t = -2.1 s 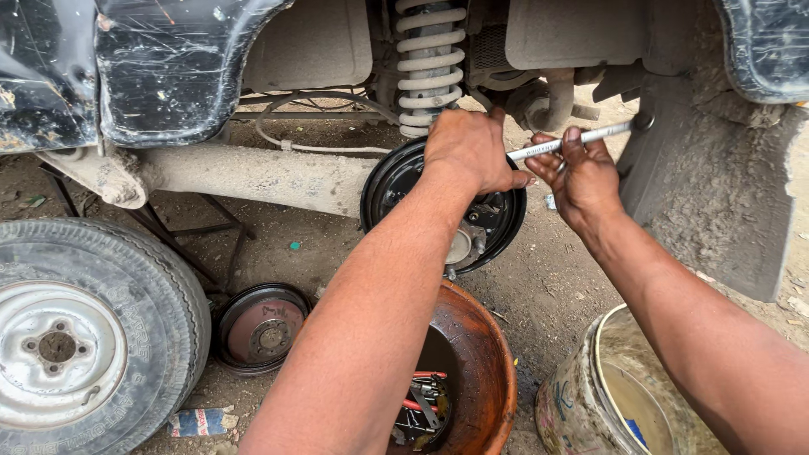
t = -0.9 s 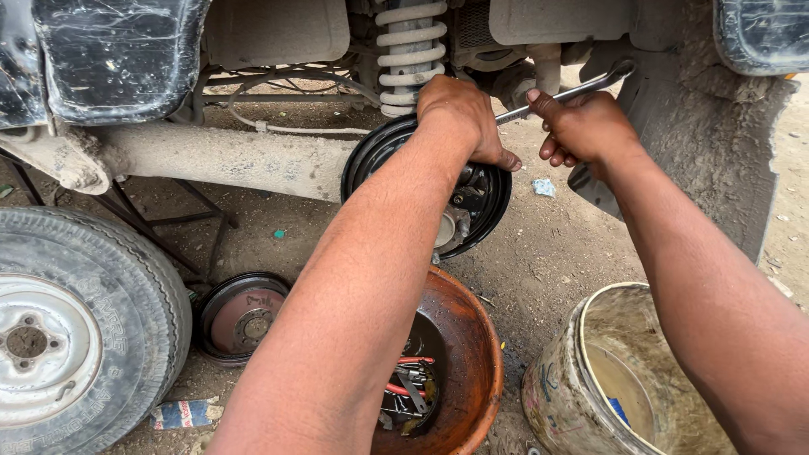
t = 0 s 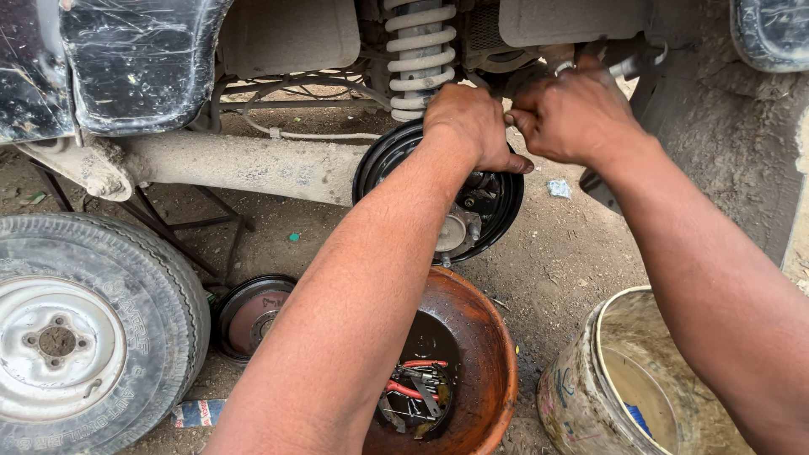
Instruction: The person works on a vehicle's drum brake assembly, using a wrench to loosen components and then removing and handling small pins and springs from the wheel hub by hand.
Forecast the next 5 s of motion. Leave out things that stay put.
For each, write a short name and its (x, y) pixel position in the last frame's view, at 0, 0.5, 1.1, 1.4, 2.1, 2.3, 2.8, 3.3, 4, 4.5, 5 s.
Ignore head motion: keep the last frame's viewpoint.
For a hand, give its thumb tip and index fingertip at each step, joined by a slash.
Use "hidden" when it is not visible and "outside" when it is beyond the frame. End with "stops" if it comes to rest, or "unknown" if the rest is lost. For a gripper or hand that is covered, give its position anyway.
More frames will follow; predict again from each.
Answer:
silver ring wrench: (582, 78) (578, 90) (575, 103) (569, 92) (551, 159) (577, 87) (579, 69) (536, 227) (572, 60) (533, 161) (569, 121)
left hand: (529, 178)/(473, 136) (533, 180)/(470, 137) (528, 183)/(474, 139) (523, 181)/(472, 138) (527, 184)/(471, 146) (522, 188)/(477, 144) (527, 185)/(471, 139) (514, 178)/(490, 128) (513, 179)/(468, 141) stops
right hand: (519, 121)/(520, 117) (516, 168)/(512, 167) (515, 132)/(517, 127) (515, 138)/(502, 126) (511, 163)/(507, 163) (515, 134)/(517, 132) (510, 131)/(510, 118) (517, 190)/(508, 196) (507, 117)/(516, 112) (519, 168)/(511, 162) (512, 130)/(511, 123)

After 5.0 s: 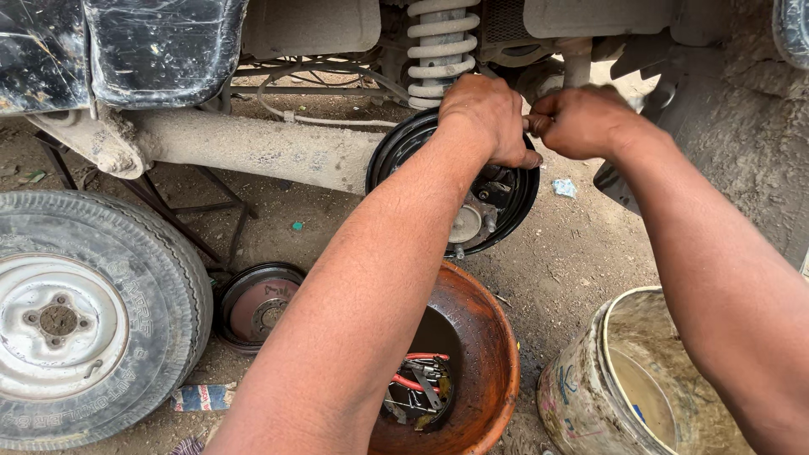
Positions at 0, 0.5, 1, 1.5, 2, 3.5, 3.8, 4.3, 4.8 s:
silver ring wrench: (592, 111) (563, 173) (600, 68) (601, 74) (584, 86) (535, 229) (591, 114) (591, 117) (635, 66)
right hand: (532, 118)/(529, 111) (529, 161)/(522, 160) (538, 121)/(536, 110) (543, 111)/(547, 105) (532, 119)/(541, 114) (525, 186)/(518, 177) (545, 130)/(540, 117) (537, 135)/(532, 127) (540, 108)/(544, 97)

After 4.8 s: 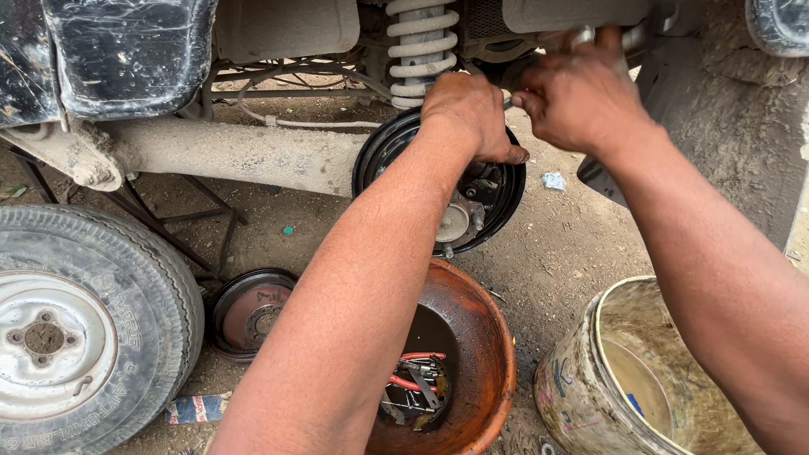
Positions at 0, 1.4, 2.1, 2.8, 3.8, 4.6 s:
silver ring wrench: (588, 63) (533, 195) (585, 80) (537, 185) (438, 339) (438, 339)
left hand: (526, 166)/(476, 123) (534, 165)/(475, 121) (531, 165)/(473, 124) (535, 159)/(471, 125) (483, 73)/(478, 85) (481, 69)/(478, 92)
right hand: (516, 107)/(520, 97) (517, 168)/(505, 159) (526, 116)/(510, 95) (524, 181)/(505, 168) (494, 112)/(492, 114) (476, 133)/(471, 138)

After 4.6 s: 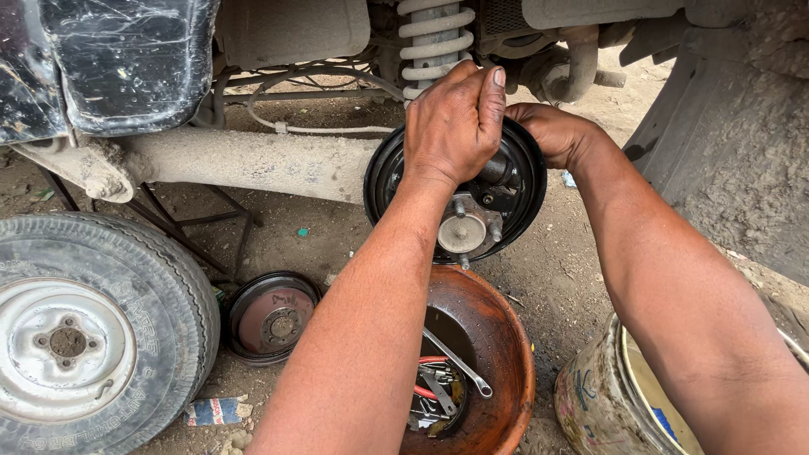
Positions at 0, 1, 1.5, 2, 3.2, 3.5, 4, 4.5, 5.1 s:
right hand: (493, 136)/(487, 140) (494, 137)/(486, 135) (491, 134)/(481, 132) (483, 120)/(478, 124) (492, 128)/(482, 134) (486, 130)/(481, 132) (494, 145)/(484, 141) (494, 146)/(483, 141) (491, 138)/(485, 141)

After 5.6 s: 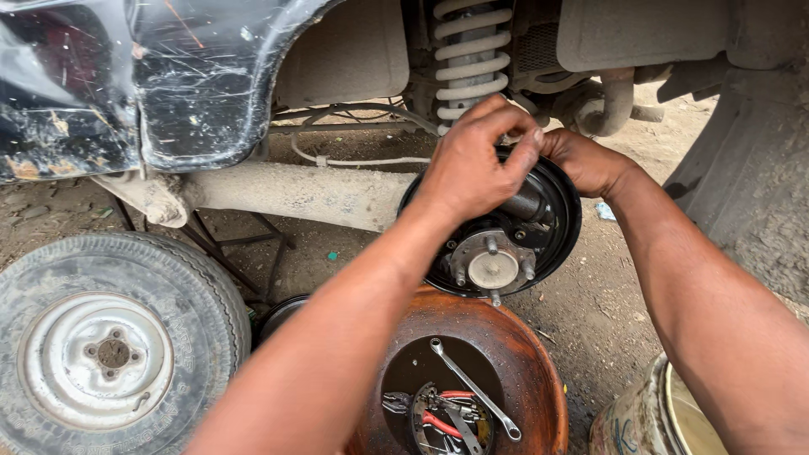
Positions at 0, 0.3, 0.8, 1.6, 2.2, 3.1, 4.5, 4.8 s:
thin brake line with ring fitting: (375, 162) (382, 163) (378, 161) (383, 168) (399, 160) (404, 164) (364, 140) (356, 143)
left hand: (530, 137)/(525, 131) (326, 124)/(332, 114) (308, 143)/(293, 134) (304, 135)/(309, 140) (356, 167)/(362, 163) (351, 180)/(366, 170) (327, 132)/(305, 126) (323, 142)/(312, 137)
right hand: (519, 177)/(512, 174) (522, 177)/(509, 170) (522, 174)/(509, 165) (530, 178)/(520, 173) (530, 173)/(519, 169) (534, 185)/(518, 170) (365, 157)/(352, 140) (361, 160)/(366, 138)

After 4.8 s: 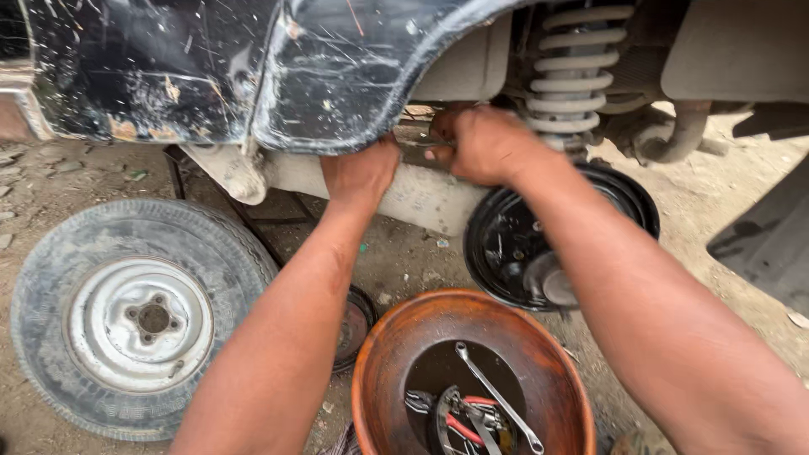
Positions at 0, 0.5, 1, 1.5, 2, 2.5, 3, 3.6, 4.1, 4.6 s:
thin brake line with ring fitting: (423, 144) (492, 149) (510, 149) (493, 147) (473, 152) (470, 151) (484, 159) (481, 163) (447, 174) (450, 185)
small metal bolt: hidden hidden (585, 153) (570, 171) (588, 165) (590, 170) (584, 171) (578, 173) (549, 349) hidden
left hand: (385, 137)/(370, 130) (477, 167)/(465, 146) (485, 156)/(487, 146) (493, 156)/(489, 141) (596, 189)/(587, 158) (593, 184)/(594, 161) (573, 186)/(568, 177) (565, 200)/(568, 184) (541, 231)/(564, 205) (522, 242)/(543, 218)
right hand: (431, 163)/(435, 140) (598, 148)/(584, 174) (603, 160)/(592, 156) (583, 157)/(574, 162) (610, 159)/(589, 168) (612, 167)/(602, 161) (578, 158)/(560, 180) (591, 149)/(588, 161) (553, 339)/(554, 345) (534, 389)/(550, 375)

